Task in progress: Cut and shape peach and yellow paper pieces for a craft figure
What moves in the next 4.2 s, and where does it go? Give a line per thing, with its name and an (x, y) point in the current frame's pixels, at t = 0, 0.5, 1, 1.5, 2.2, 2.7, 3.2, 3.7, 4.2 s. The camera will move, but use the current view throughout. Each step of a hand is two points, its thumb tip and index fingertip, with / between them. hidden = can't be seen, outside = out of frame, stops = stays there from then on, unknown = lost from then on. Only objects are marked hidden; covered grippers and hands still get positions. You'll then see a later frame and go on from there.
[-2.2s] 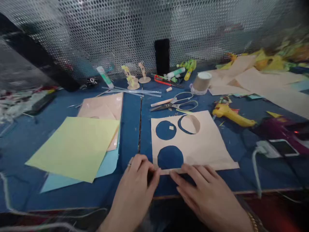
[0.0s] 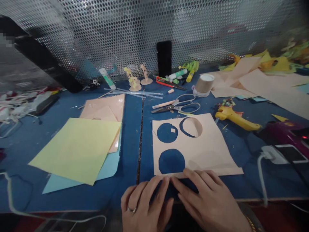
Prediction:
peach paper sheet with round holes: (195, 146) (194, 147) (194, 147) (196, 148) (196, 148) (196, 148) (196, 146) (192, 142) (221, 120)
silver scissors: (176, 106) (176, 106) (176, 106) (176, 106) (178, 104) (236, 119) (285, 152) (291, 155) (308, 109)
left hand: (165, 192)/(169, 180) (150, 191)/(154, 182) (164, 193)/(168, 182) (161, 165)/(173, 172) (195, 101)/(193, 98) (304, 171)/(285, 152) (217, 183)/(214, 169) (199, 182)/(208, 174) (198, 166)/(207, 156)
right hand: (181, 193)/(171, 178) (180, 192)/(171, 179) (197, 196)/(185, 183) (288, 177)/(259, 175) (275, 167)/(260, 169) unknown

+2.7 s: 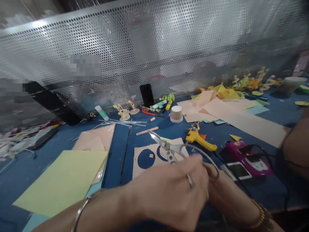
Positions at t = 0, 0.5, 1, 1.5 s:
peach paper sheet with round holes: (157, 161) (165, 171) (163, 168) (180, 148)
silver scissors: (176, 150) (218, 173) (226, 174) (214, 140)
left hand: (197, 187)/(202, 173) (172, 206)/(172, 192) (155, 205)/(167, 197) (154, 191)/(154, 181)

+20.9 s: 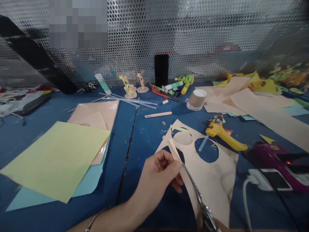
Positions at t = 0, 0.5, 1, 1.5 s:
silver scissors: hidden hidden (254, 174) (232, 154)
folded peach paper strip: (185, 179) (185, 181) (193, 193) (194, 195)
left hand: (183, 161)/(175, 169) (183, 165)/(174, 171) (193, 180)/(182, 183) (193, 184)/(184, 185)

